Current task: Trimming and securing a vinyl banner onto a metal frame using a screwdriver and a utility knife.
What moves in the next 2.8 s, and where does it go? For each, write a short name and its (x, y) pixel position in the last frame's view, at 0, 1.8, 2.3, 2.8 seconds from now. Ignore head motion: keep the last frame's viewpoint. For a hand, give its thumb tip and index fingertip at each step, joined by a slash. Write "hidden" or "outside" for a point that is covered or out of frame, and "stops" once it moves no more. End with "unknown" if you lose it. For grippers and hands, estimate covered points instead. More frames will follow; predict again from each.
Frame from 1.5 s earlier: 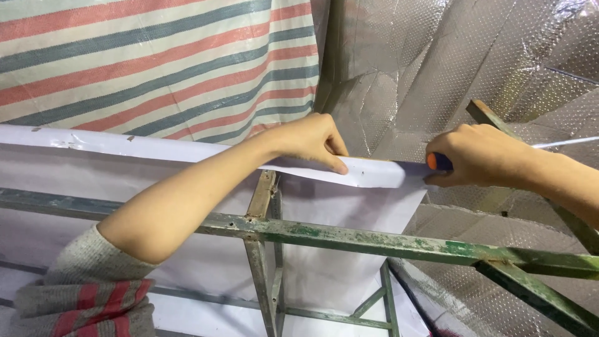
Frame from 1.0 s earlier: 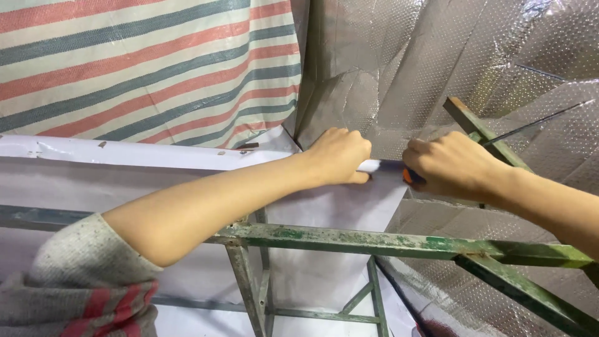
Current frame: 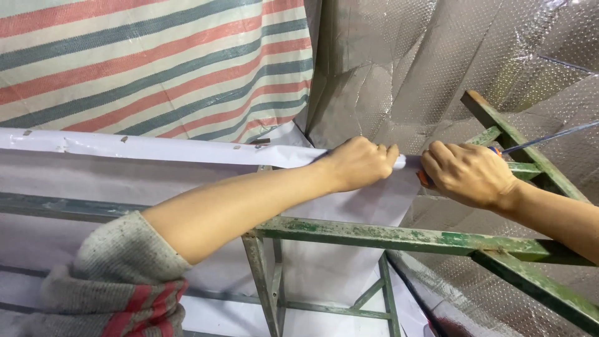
yellow vinyl banner with white back: (234, 248) (220, 250) (230, 246) (232, 252)

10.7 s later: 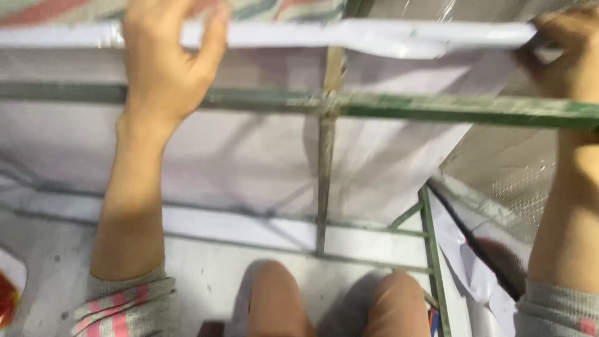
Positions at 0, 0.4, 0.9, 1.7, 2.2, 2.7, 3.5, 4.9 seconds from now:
yellow vinyl banner with white back: (243, 140) (258, 145) (272, 156) (218, 165) (217, 147) (229, 103) (166, 87) (189, 111)
left hand: (223, 20)/outside (281, 88)/(293, 8) (295, 139)/(297, 49) (510, 90)/(473, 68) (560, 42)/(551, 28) (553, 27)/(554, 20) (546, 44)/(543, 39) (334, 115)/(336, 46)
right hand: (517, 56)/(523, 32) (507, 40)/(528, 13) (507, 68)/(521, 62) (585, 109)/(588, 104) (579, 182)/outside (540, 314)/(549, 271) (544, 74)/(593, 91) (465, 37)/(492, 69)

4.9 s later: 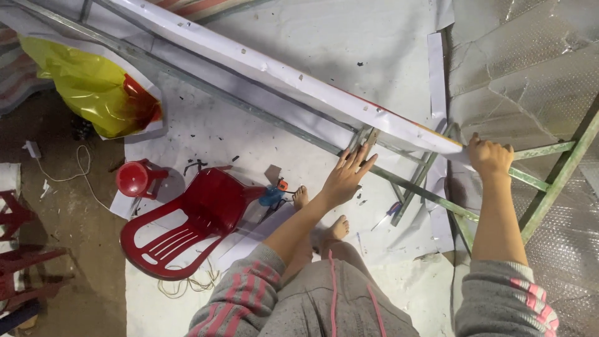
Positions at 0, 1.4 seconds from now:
yellow vinyl banner with white back: (271, 80) (282, 86)
left hand: (357, 181)/(375, 155) (293, 204)/(294, 184)
right hand: (478, 135)/(479, 160) (327, 209)/(326, 190)

